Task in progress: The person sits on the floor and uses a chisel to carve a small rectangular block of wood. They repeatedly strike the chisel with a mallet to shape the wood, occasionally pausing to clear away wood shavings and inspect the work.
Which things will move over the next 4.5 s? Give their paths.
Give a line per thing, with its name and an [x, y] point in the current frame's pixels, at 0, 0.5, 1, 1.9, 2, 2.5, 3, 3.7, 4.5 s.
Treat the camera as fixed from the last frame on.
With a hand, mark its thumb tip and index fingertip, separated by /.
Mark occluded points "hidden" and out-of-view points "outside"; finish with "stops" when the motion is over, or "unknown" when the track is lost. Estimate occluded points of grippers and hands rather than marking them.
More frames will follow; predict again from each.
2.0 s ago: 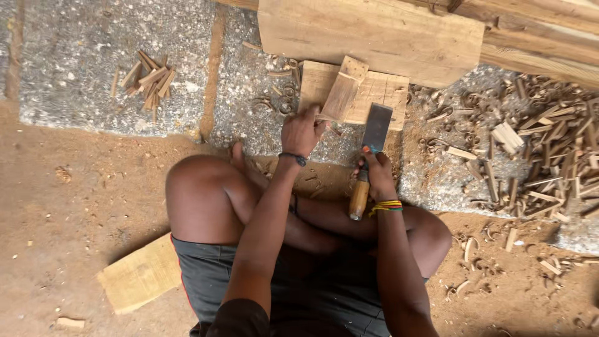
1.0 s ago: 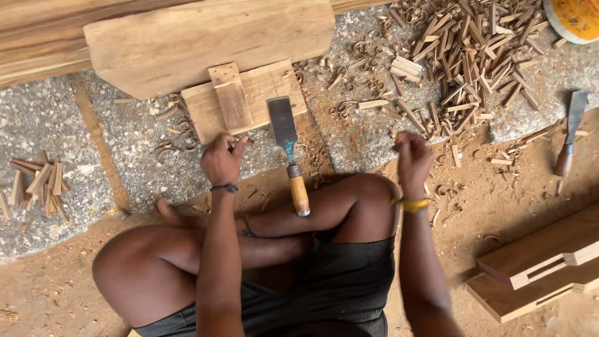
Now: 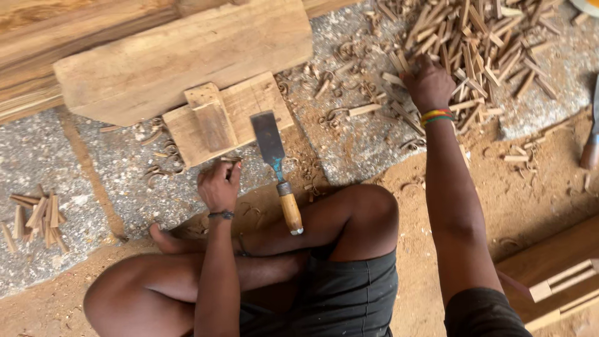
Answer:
wide chisel with wooden handle: [279, 172] [279, 172] [279, 172] [279, 172] [275, 174] [289, 163] [276, 185] [265, 190] [259, 190]
small pale rectangular wood piece: [404, 64] [322, 88] [224, 118] [204, 124] stops
thin wood sliver: [230, 159] [227, 166] [198, 156] [214, 168] stops
left hand: [237, 164]/[230, 168] [238, 164]/[231, 168] [212, 156]/[200, 154] [217, 139]/[206, 139] [218, 135]/[209, 139] [223, 141]/[193, 128] [303, 179]/[293, 164] [289, 175]/[274, 179] [283, 174]/[267, 179]
right hand: [407, 73]/[416, 58] [384, 69]/[400, 60] [217, 109]/[226, 114] [281, 201]/[296, 188] [277, 213]/[291, 196] [301, 204]/[298, 191] [275, 226]/[285, 195] [279, 223]/[275, 203] [263, 222]/[269, 201]

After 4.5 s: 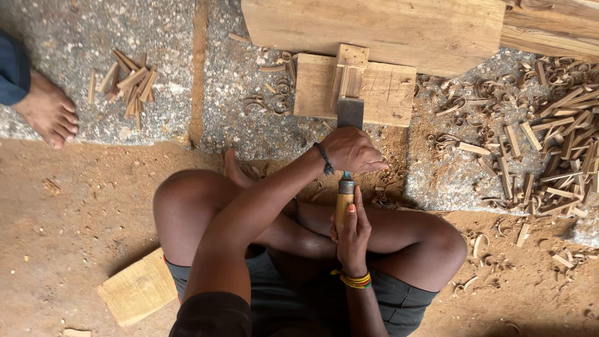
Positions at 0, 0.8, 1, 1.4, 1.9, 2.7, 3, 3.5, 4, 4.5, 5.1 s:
wide chisel with wooden handle: [347, 170] [350, 140] [348, 139] [367, 162] [361, 171] [351, 170] [349, 167] [349, 160] [351, 157] [352, 149] [354, 141]
left hand: [384, 169]/[361, 165] [387, 135]/[369, 129] [390, 136]/[371, 128] [410, 167]/[390, 153] [399, 172]/[381, 166] [388, 167]/[373, 163] [387, 162]/[364, 160] [387, 155]/[368, 153] [388, 150]/[364, 150] [390, 141]/[364, 142] [394, 143]/[379, 136]
right hand: [353, 206]/[357, 187] [348, 171]/[356, 150] [350, 172]/[357, 151] [372, 205]/[373, 180] [371, 213]/[369, 191] [354, 208]/[359, 188] [352, 204]/[358, 183] [350, 194]/[357, 175] [350, 191]/[357, 171] [351, 181]/[357, 161] [356, 178]/[358, 155]

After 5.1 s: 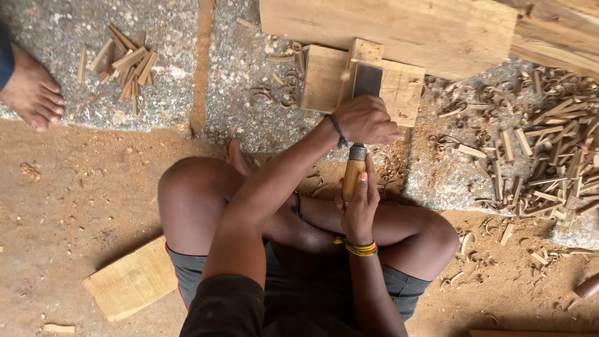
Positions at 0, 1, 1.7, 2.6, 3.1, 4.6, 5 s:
wide chisel with wooden handle: [360, 136] [362, 154] [358, 130] [392, 167] [379, 158] [367, 171] [365, 171]
left hand: [400, 140]/[385, 132] [395, 151]/[369, 150] [389, 131]/[368, 129] [359, 110]/[359, 86] [355, 102]/[353, 85] [406, 187]/[390, 166] [403, 182]/[376, 166]
right hand: [365, 174]/[367, 151] [372, 193]/[372, 172] [361, 165]/[365, 147] [382, 204]/[394, 184] [372, 193]/[385, 174] [376, 210]/[375, 187] [377, 208]/[374, 186]

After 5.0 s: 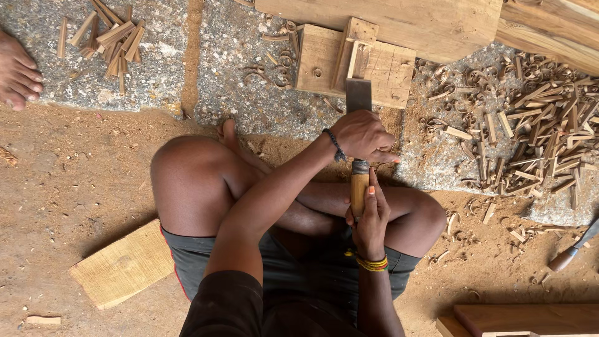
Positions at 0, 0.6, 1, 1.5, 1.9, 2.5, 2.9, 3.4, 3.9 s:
wide chisel with wooden handle: [360, 152] [358, 139] [352, 133] [349, 120] [372, 143] [360, 157] [360, 152] [358, 145] [353, 134]
left hand: [397, 162]/[369, 148] [392, 152]/[367, 136] [388, 144]/[362, 129] [386, 131]/[364, 116] [413, 147]/[398, 141] [400, 151]/[380, 149] [400, 150]/[377, 145] [396, 147]/[370, 139] [393, 134]/[367, 126]
right hand: [374, 186]/[369, 167] [360, 172]/[364, 155] [353, 164]/[360, 148] [352, 156]/[355, 139] [378, 178]/[376, 159] [370, 194]/[368, 172] [369, 189]/[368, 168] [362, 181]/[365, 162] [356, 164]/[360, 148]

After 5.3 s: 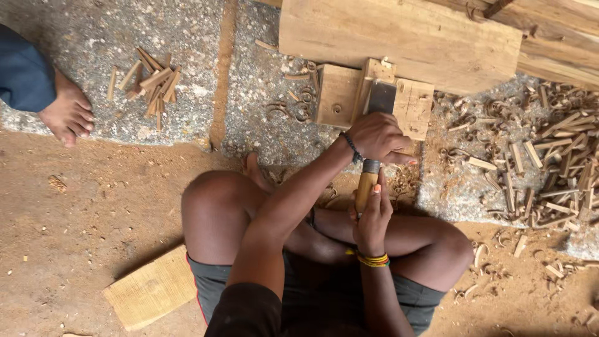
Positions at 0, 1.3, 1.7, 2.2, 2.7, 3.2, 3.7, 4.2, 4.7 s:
wide chisel with wooden handle: [373, 152] [373, 177] [372, 172] [368, 157] [376, 138] [400, 168] [390, 170] [388, 167] [387, 165]
left hand: [415, 162]/[391, 149] [415, 179]/[394, 173] [411, 177]/[383, 165] [407, 164]/[380, 153] [416, 146]/[388, 136] [402, 157]/[392, 151] [363, 109]/[365, 86] [359, 104]/[361, 85] [360, 99]/[364, 76]
right hand: [379, 184]/[379, 166] [387, 213]/[383, 192] [379, 208]/[380, 185] [373, 190]/[375, 170] [376, 171]/[378, 152] [403, 203]/[403, 183] [391, 205]/[394, 186] [391, 200]/[392, 180] [391, 199]/[392, 180]

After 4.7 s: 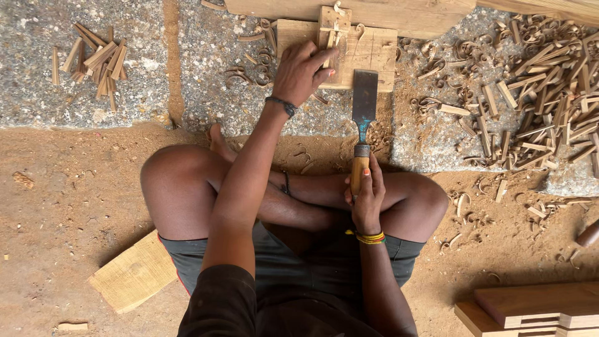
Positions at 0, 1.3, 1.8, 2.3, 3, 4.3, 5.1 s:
wide chisel with wooden handle: [362, 136] [354, 147] [347, 147] [350, 146] [339, 118] [354, 147] [351, 143]
left hand: [332, 72]/[334, 48] [394, 156]/[369, 141] [386, 149]/[361, 142] [386, 144]/[361, 139] [376, 122]/[350, 119] [391, 148]/[380, 145] [389, 142]/[370, 140]
right hand: [368, 169]/[370, 151] [367, 182]/[362, 161] [361, 180]/[357, 160] [362, 180]/[359, 161] [343, 152]/[345, 134] [367, 183]/[364, 163] [363, 180]/[360, 159]

